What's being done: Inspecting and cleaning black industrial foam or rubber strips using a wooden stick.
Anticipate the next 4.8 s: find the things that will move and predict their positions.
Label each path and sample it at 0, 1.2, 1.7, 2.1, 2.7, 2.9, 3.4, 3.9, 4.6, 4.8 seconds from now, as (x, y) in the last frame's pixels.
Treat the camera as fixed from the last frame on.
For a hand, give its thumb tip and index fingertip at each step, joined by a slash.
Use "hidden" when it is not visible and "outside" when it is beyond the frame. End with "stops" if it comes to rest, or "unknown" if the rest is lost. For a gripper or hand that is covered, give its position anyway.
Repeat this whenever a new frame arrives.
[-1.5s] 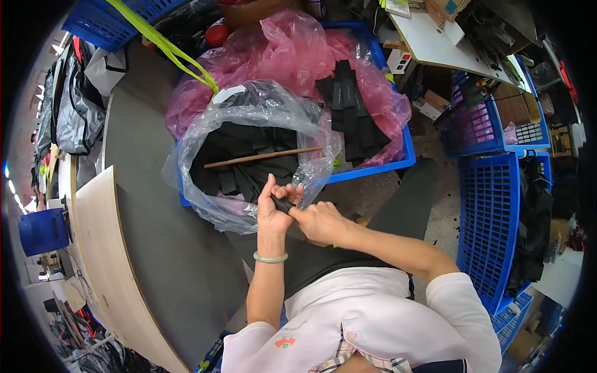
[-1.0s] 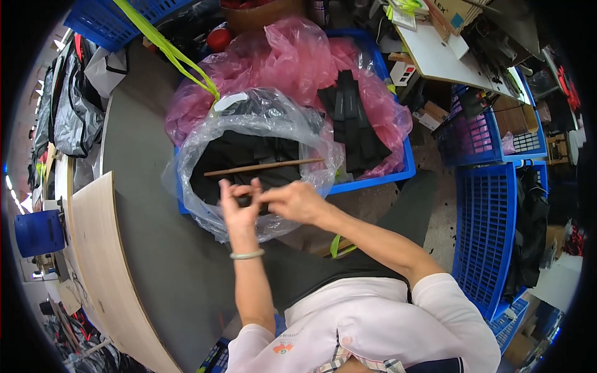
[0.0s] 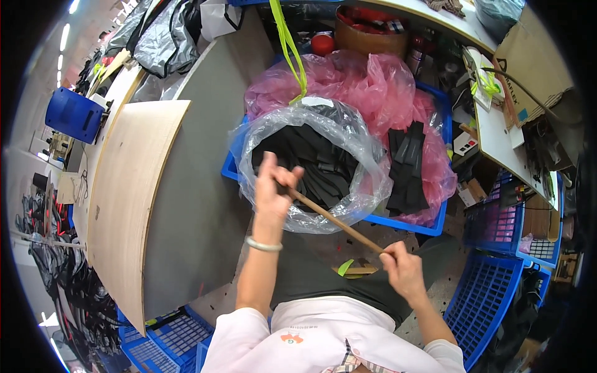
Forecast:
wooden stick: (338, 224) (351, 189) (317, 166) stops
short black sleeve: (281, 188) (241, 169) (316, 206) (338, 221) (308, 237) (284, 227) (299, 200) (256, 214) (222, 174) (160, 186)
long black strap: hidden hidden hidden hidden hidden hidden hidden (282, 180) (276, 165) (197, 175)
left hand: (267, 154)/(271, 179) (219, 163)/(247, 167) (304, 186)/(317, 221) (342, 237)/(354, 242) (316, 235)/(327, 238) (291, 221)/(304, 219) (302, 190)/(310, 189) (258, 205)/(267, 202) (230, 166)/(237, 153) (158, 172)/(163, 158)
right hand: (385, 255)/(389, 254) (393, 231)/(400, 236) (319, 185)/(314, 186) (337, 200)/(341, 202) (314, 196)/(319, 197) (318, 186)/(322, 190) (330, 194)/(336, 190) (325, 206)/(327, 201) (326, 180)/(328, 175) (341, 172)/(341, 174)

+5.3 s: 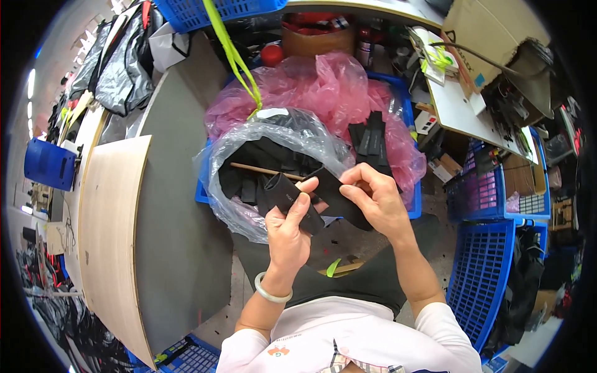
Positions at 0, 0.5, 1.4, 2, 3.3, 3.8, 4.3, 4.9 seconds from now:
short black sleeve: (291, 201) (310, 209) (289, 202) (298, 191) (354, 229) (357, 242) (350, 245) (347, 253)
long black strap: (336, 194) (350, 196) (328, 219) (324, 223) (329, 210) (332, 208) (334, 208) (350, 222)
left hand: (305, 194)/(310, 180) (315, 199)/(329, 195) (304, 191)/(301, 190) (317, 185)/(317, 179) (350, 231)/(330, 220) (348, 242)/(338, 233) (353, 242)/(338, 232) (359, 243)/(375, 251)
right hand: (344, 192)/(346, 186) (353, 209)/(362, 203) (326, 252)/(325, 230) (323, 231)/(318, 214) (346, 236)/(353, 222) (351, 244)/(353, 234) (341, 249)/(343, 230) (351, 179)/(370, 189)

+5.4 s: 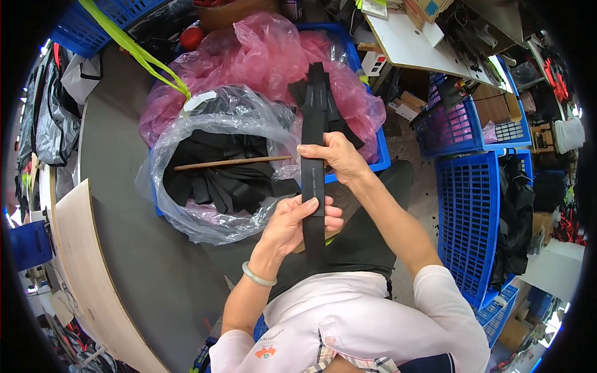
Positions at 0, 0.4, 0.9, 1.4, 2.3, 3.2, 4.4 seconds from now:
short black sleeve: (313, 186) (319, 178) (337, 106) (328, 109) (328, 109) hidden hidden
long black strap: (313, 191) (319, 185) (338, 109) (329, 111) (329, 111) hidden hidden
short black sleeve: hidden hidden hidden hidden (246, 193) (309, 189) (300, 172)
left hand: (317, 200)/(330, 201) (325, 197)/(333, 195) (310, 178)/(306, 167) (230, 200)/(228, 195) (238, 192)/(250, 190) (315, 197)/(309, 184) (305, 182)/(298, 183)
right hand: (301, 151)/(305, 153) (309, 136)/(312, 144) (337, 96)/(336, 95) (272, 154)/(273, 151) (274, 176)/(275, 180) (321, 184)/(320, 178) (310, 177)/(311, 171)

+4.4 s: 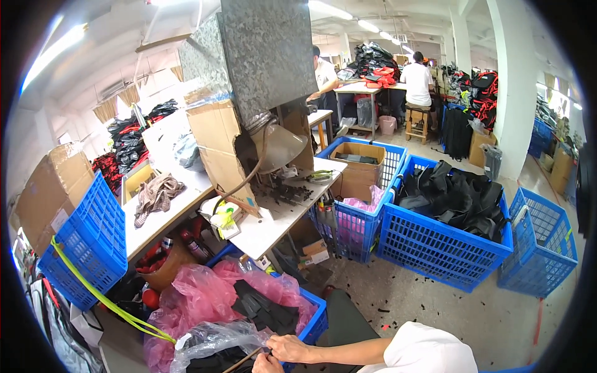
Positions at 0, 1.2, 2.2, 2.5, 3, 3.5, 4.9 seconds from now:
short black sleeve: (266, 351) (257, 353) (247, 355) (246, 344) (240, 348) (247, 359) (260, 343)
left hand: (271, 354)/(269, 357) (254, 357)/(255, 360) (247, 360)/(247, 357) (244, 357)/(250, 349) (242, 353)/(249, 357) (241, 359)/(247, 366) (256, 346)/(257, 337)
right hand: (275, 349)/(273, 346) (260, 354)/(261, 353) (251, 353)/(247, 347) (253, 348)/(250, 340) (253, 351)/(246, 341) (254, 358)/(244, 351) (256, 338)/(258, 333)

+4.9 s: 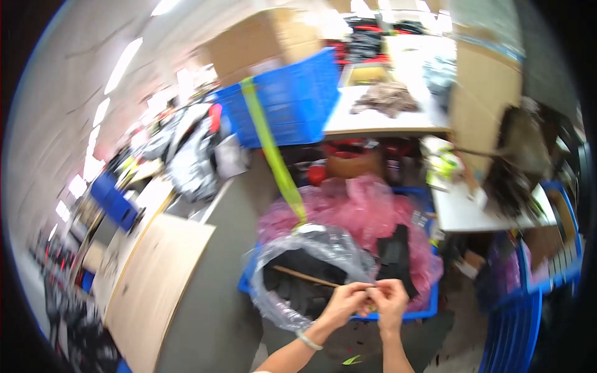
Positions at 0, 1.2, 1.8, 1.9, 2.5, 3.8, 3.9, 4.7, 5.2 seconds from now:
short black sleeve: (371, 295) (357, 289) (350, 294) (341, 300) (340, 304) (330, 305) (332, 306) (327, 309) (328, 319)
left hand: (366, 293)/(375, 287) (348, 294)/(358, 287) (338, 282)/(348, 283) (335, 277)/(345, 279) (332, 282)/(339, 296) (316, 280)/(323, 296) (316, 281)/(323, 297) (321, 286)/(325, 303) (330, 303)/(325, 316)
right hand: (374, 290)/(381, 288) (371, 301)/(371, 289) (357, 300)/(359, 305) (345, 306)/(344, 309) (349, 297)/(342, 324) (336, 310)/(332, 317) (338, 309)/(334, 313) (330, 316)/(327, 313) (328, 330)/(325, 319)

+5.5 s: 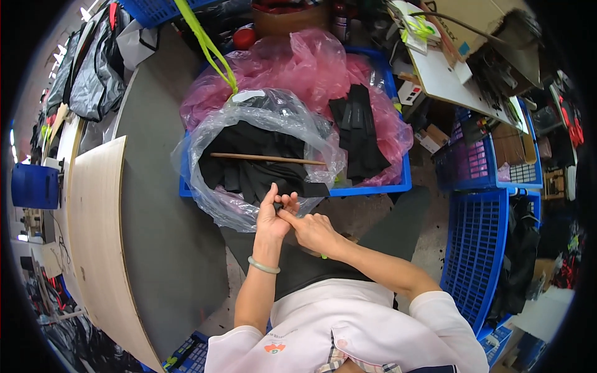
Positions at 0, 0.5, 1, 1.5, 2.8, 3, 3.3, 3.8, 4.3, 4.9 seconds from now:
wooden stick: (269, 159) (269, 161) (299, 194) (291, 197) (239, 132) (263, 189) (249, 180) (251, 190) (282, 154) (271, 153)
short black sleeve: (278, 206) (237, 188) (219, 181) (217, 183) (251, 160) (174, 170) (189, 169) (214, 170) (205, 184) (294, 193)
left hand: (272, 182)/(275, 200) (227, 171)/(236, 183) (204, 167)/(216, 172) (198, 169)/(213, 178) (259, 158)/(273, 181) (197, 154)/(211, 179) (189, 172)/(229, 185) (205, 169)/(213, 165) (198, 181)/(202, 185) (288, 198)/(316, 203)
right hand: (301, 226)/(288, 216) (303, 167)/(304, 162) (361, 205)/(354, 194) (361, 221)/(351, 210) (305, 215)/(297, 199) (328, 224)/(318, 211) (307, 226)/(296, 213) (302, 233)/(298, 243) (327, 166)/(331, 162) (287, 163)/(293, 168)

